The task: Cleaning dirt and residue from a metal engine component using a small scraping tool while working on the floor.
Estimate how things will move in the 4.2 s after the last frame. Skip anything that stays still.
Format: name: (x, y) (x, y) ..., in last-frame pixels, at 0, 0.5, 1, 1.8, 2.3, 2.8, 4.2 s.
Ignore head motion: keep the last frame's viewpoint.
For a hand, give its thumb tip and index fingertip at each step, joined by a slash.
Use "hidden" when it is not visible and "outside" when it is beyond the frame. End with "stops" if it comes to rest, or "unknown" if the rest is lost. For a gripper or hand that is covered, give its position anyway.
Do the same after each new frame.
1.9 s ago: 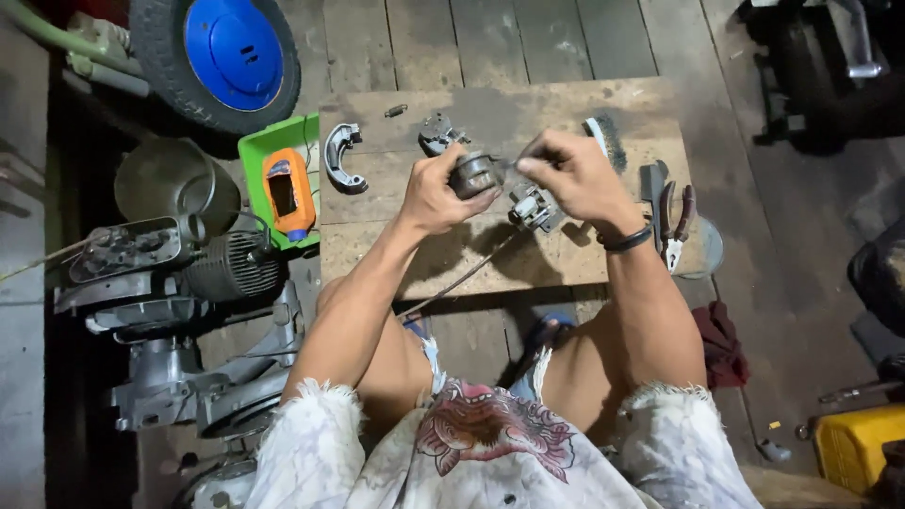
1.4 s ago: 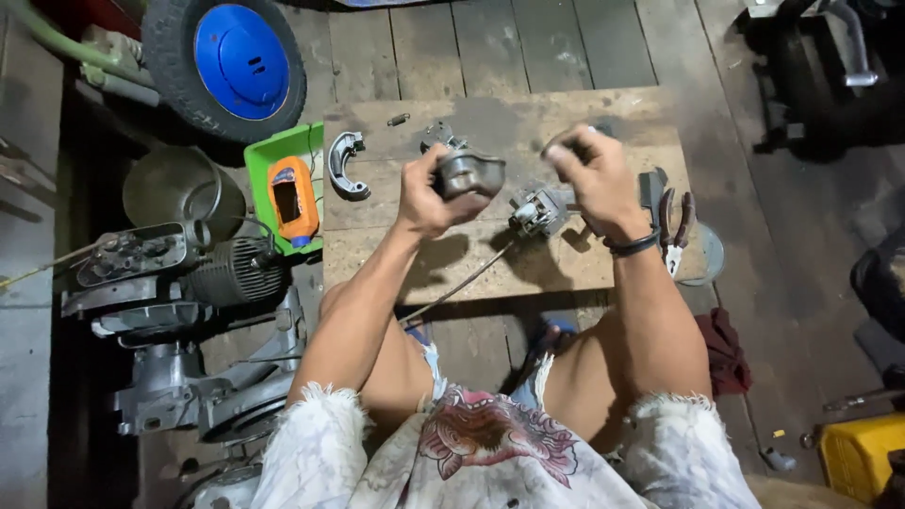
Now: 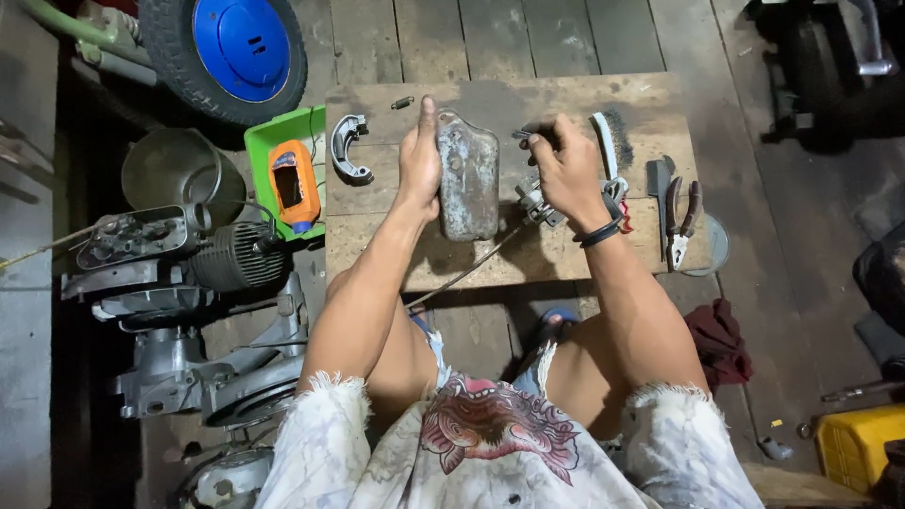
worn gray metal engine cover: (468, 178) (469, 189) (467, 195) (466, 204) stops
small metal scraping tool: (526, 134) (495, 172) (494, 166) hidden hidden (486, 169) hidden
left hand: (424, 104)/(447, 137) (449, 110)/(454, 110) (480, 118)/(468, 136) (474, 126)/(468, 144) (474, 122)/(467, 147) (475, 123)/(465, 150) (480, 131)/(473, 151)
right hand: (532, 135)/(526, 136) (496, 167)/(497, 161) (493, 163)/(497, 157) (489, 166)/(501, 167) (493, 169)/(502, 169) (490, 168)/(493, 168) (490, 196)/(501, 203)

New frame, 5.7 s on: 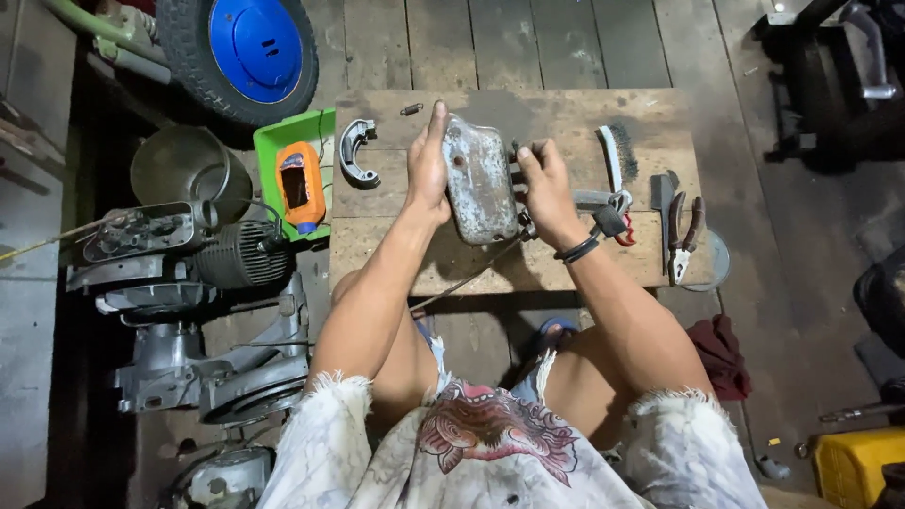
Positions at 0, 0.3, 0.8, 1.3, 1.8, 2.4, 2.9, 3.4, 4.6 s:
worn gray metal engine cover: (479, 180) (484, 177) (497, 148) (491, 151) (490, 157) (489, 164) stops
small metal scraping tool: (516, 151) (524, 147) (537, 139) (517, 150) (497, 184) (517, 151) hidden hidden hidden
left hand: (446, 109)/(453, 109) (440, 102)/(460, 125) (469, 124)/(478, 129) (480, 125)/(484, 139) (485, 135)/(483, 151) (490, 139)/(486, 157) (488, 144)/(486, 160) (484, 137)/(481, 154) (483, 140)/(478, 158)
right hand: (523, 149)/(519, 154) (530, 147)/(523, 154) (546, 138)/(538, 145) (529, 148)/(532, 140) (505, 184)/(505, 176) (523, 156)/(533, 154) (498, 192)/(503, 189) (499, 194)/(502, 189) (494, 202)/(498, 196)

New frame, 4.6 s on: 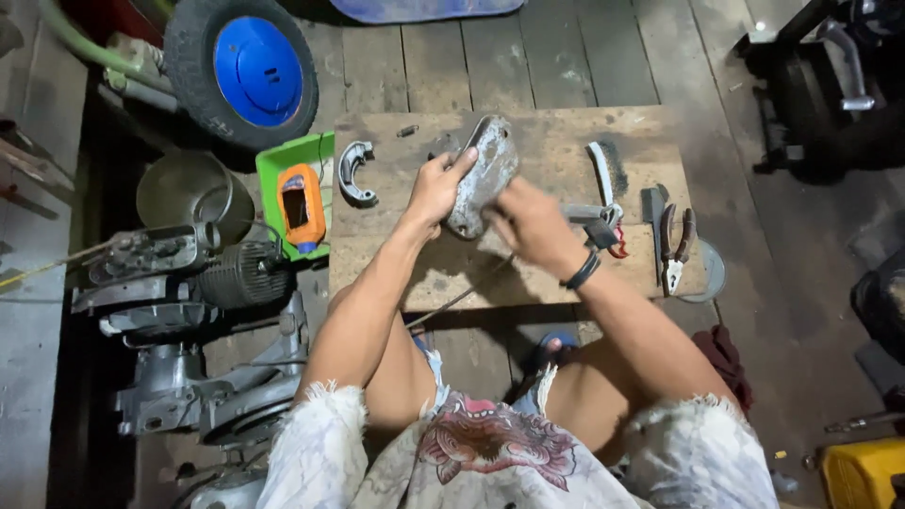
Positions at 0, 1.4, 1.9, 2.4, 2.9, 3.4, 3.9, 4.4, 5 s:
worn gray metal engine cover: (482, 177) (484, 177) (484, 177) (485, 180) (483, 175) (467, 152) (464, 155) (474, 163) (463, 214)
small metal scraping tool: hidden (511, 168) (512, 167) (512, 165) (513, 163) (582, 136) (543, 157) (520, 166) (536, 155)
left hand: (478, 154)/(474, 172) (484, 155)/(480, 170) (483, 157)/(479, 171) (488, 156)/(483, 170) (488, 152)/(484, 165) (438, 128)/(449, 129) (449, 129)/(452, 137) (465, 142)/(464, 154) (473, 195)/(461, 202)
right hand: (491, 214)/(494, 208) (515, 171)/(520, 168) (497, 211)/(498, 206) (504, 198)/(510, 199) (518, 168)/(528, 166) (590, 140)/(584, 144) (554, 163)/(549, 150) (528, 171)/(527, 158) (541, 160)/(548, 156)

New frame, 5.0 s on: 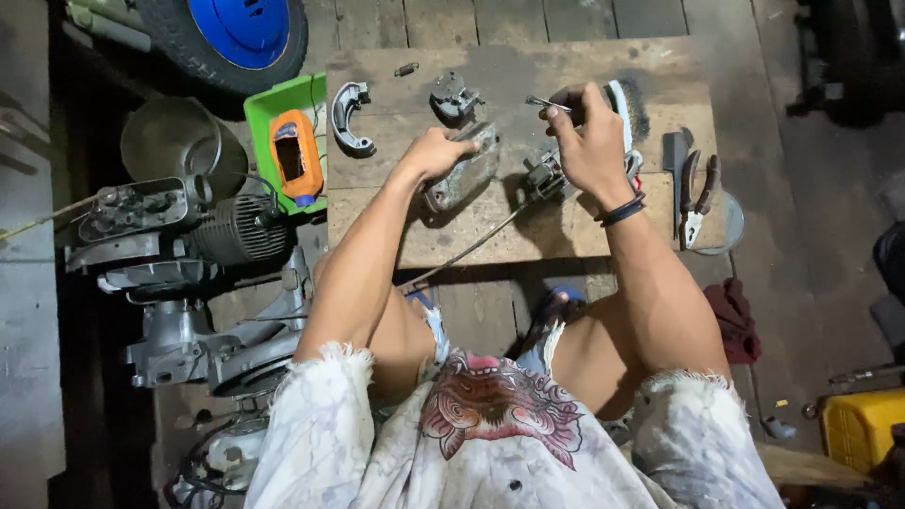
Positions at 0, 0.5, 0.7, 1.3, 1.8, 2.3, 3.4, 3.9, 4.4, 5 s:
worn gray metal engine cover: (464, 170) (446, 170) (446, 170) (445, 174) (446, 158) (520, 137) (488, 112) (479, 108) stops
small metal scraping tool: (547, 103) (541, 112) (538, 117) (528, 130) (535, 112) (600, 73) (544, 98) (537, 99) (534, 97) (527, 103)
left hand: (474, 148)/(462, 157) (448, 147)/(437, 142) (442, 150)/(431, 144) (437, 153)/(418, 147) (437, 197)/(413, 154) (485, 190)/(481, 108) (471, 98)/(452, 100) (458, 95)/(437, 95) (468, 99)/(440, 95) (471, 99)/(443, 100)
right hand: (552, 110)/(560, 105) (548, 120)/(553, 112) (546, 126)/(550, 118) (531, 136)/(538, 123) (546, 118)/(544, 111) (607, 87)/(605, 84) (555, 102)/(560, 93) (547, 107)/(557, 100) (539, 105)/(551, 108) (531, 111)/(545, 112)

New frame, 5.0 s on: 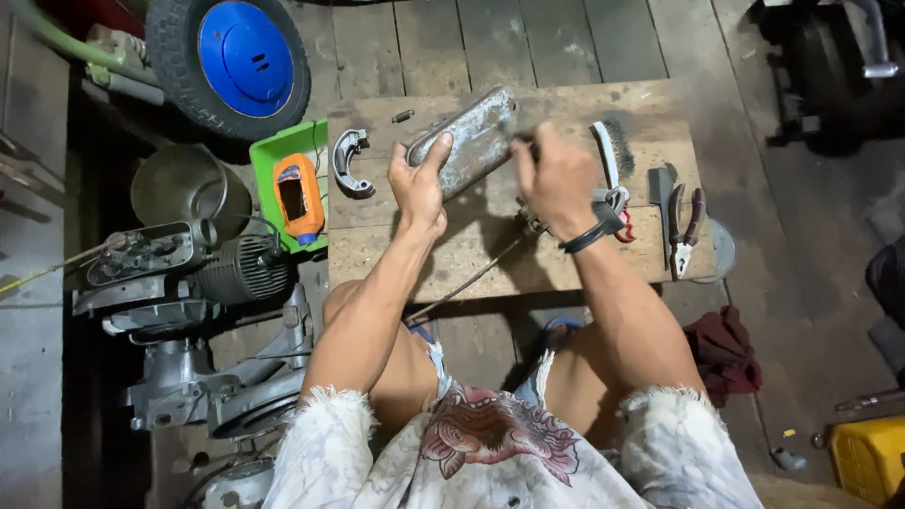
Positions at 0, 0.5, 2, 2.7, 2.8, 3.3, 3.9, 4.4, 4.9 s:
small metal scraping tool: (511, 136) (495, 163) (521, 131) (520, 140) (488, 163) (518, 143) (496, 165) (500, 156) (508, 153)
right hand: (514, 143)/(527, 144) (492, 165)/(501, 166) (526, 141)/(535, 139) (522, 146)/(533, 146) (493, 175)/(501, 170) (518, 150)/(526, 147) (501, 168)/(507, 172) (497, 159)/(507, 161) (502, 161)/(512, 158)

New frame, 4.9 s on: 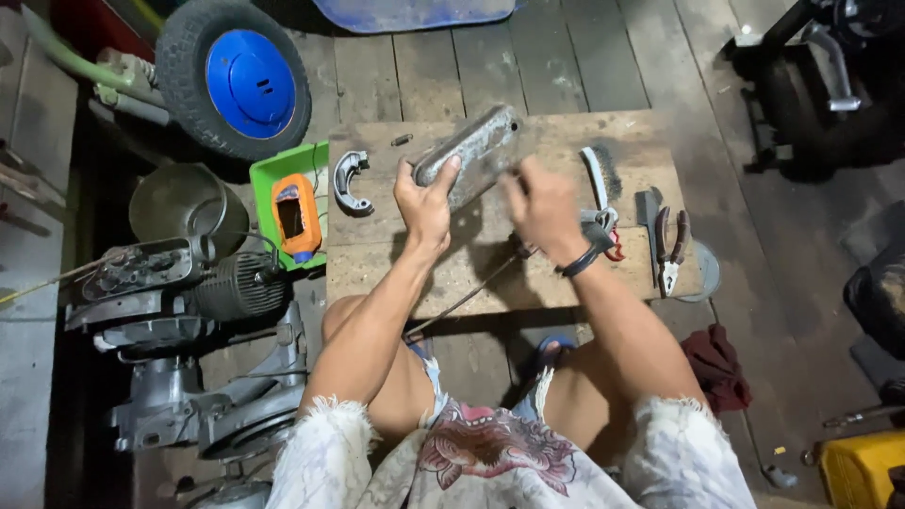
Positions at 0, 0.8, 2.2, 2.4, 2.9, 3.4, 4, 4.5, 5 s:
small metal scraping tool: (506, 171) (502, 164) (459, 200) (488, 164) (472, 188) (527, 158) (569, 132) (552, 135) (548, 136)
left hand: (470, 151)/(444, 153) (466, 153)/(441, 152) (435, 150)/(438, 162) (435, 148)/(435, 161) (435, 150)/(434, 167) (437, 149)/(434, 160) (427, 135)/(429, 161) (416, 140)/(422, 155) (420, 140)/(422, 157)
right hand: (501, 179)/(510, 176) (505, 172)/(512, 173) (459, 207)/(472, 209) (495, 172)/(501, 176) (478, 196)/(488, 203) (523, 162)/(532, 162) (570, 138)/(574, 133) (562, 141)/(559, 140) (561, 142)/(557, 135)

